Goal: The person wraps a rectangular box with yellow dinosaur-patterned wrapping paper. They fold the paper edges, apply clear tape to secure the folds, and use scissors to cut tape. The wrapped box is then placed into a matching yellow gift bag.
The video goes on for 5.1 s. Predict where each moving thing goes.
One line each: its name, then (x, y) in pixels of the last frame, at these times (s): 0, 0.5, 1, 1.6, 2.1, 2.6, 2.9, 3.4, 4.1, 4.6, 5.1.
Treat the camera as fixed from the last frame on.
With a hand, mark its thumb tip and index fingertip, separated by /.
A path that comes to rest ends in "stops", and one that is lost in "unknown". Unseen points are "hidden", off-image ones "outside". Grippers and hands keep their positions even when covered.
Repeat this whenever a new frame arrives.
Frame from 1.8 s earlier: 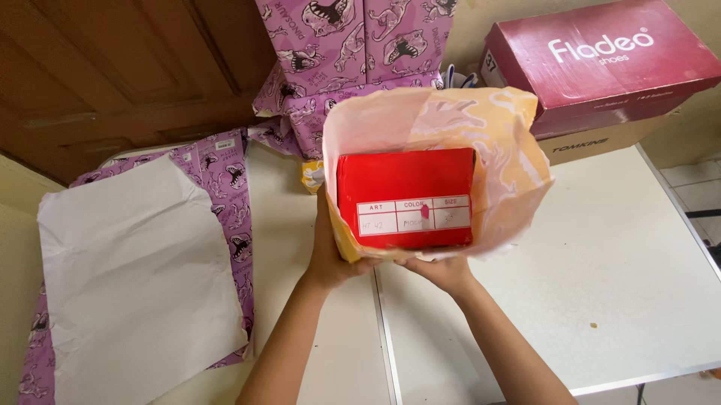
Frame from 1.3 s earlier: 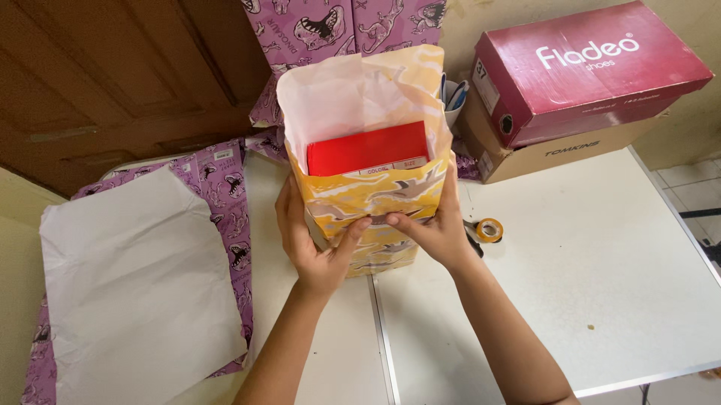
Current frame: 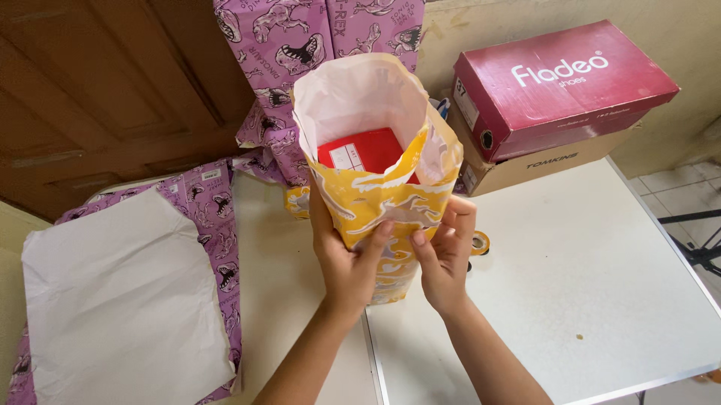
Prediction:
red box in yellow dinosaur wrapping paper: (377, 189) (384, 187) (391, 186) (374, 186) (346, 176) (349, 175) (345, 177) (353, 173) (346, 179) (325, 179) (344, 179)
left hand: (390, 220)/(324, 168) (386, 227)/(330, 175) (341, 213)/(310, 199) (323, 210)/(313, 176) (290, 214)/(295, 186) (364, 148)/(320, 117) (367, 162)/(316, 165) (353, 163)/(315, 151) (343, 207)/(328, 184) (331, 261)/(285, 229) (343, 249)/(277, 202)
right hand: (415, 233)/(438, 202) (393, 187)/(403, 141) (408, 220)/(452, 142) (390, 224)/(443, 175) (380, 222)/(418, 163) (370, 202)/(418, 122) (363, 226)/(390, 141) (361, 206)/(384, 163) (401, 205)/(386, 185) (362, 221)/(435, 120) (372, 229)/(399, 174)

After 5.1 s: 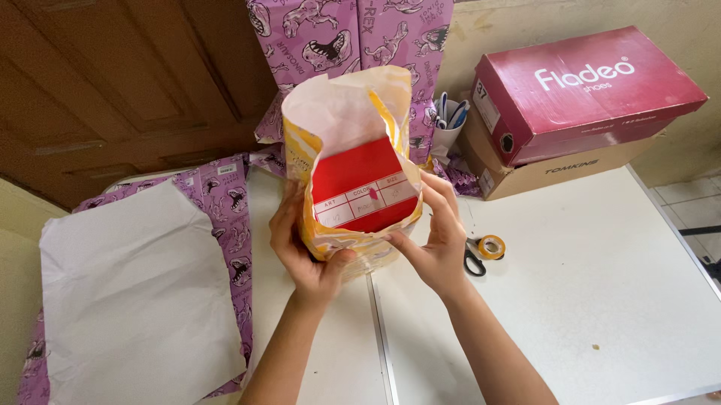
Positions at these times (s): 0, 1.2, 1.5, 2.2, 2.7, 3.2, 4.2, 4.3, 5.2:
left hand: (352, 254)/(290, 206) (333, 211)/(328, 205) (312, 209)/(310, 202) (328, 197)/(320, 191) (343, 194)/(330, 192) (326, 167)/(314, 156) (337, 210)/(348, 181) (281, 146)/(334, 145) (332, 184)/(322, 181)
right hand: (380, 235)/(409, 182) (328, 168)/(346, 173) (388, 185)/(459, 134) (366, 225)/(374, 172) (361, 203)/(368, 166) (367, 171)/(370, 166) (407, 133)/(398, 101) (408, 123)/(384, 97) (364, 148)/(363, 138)

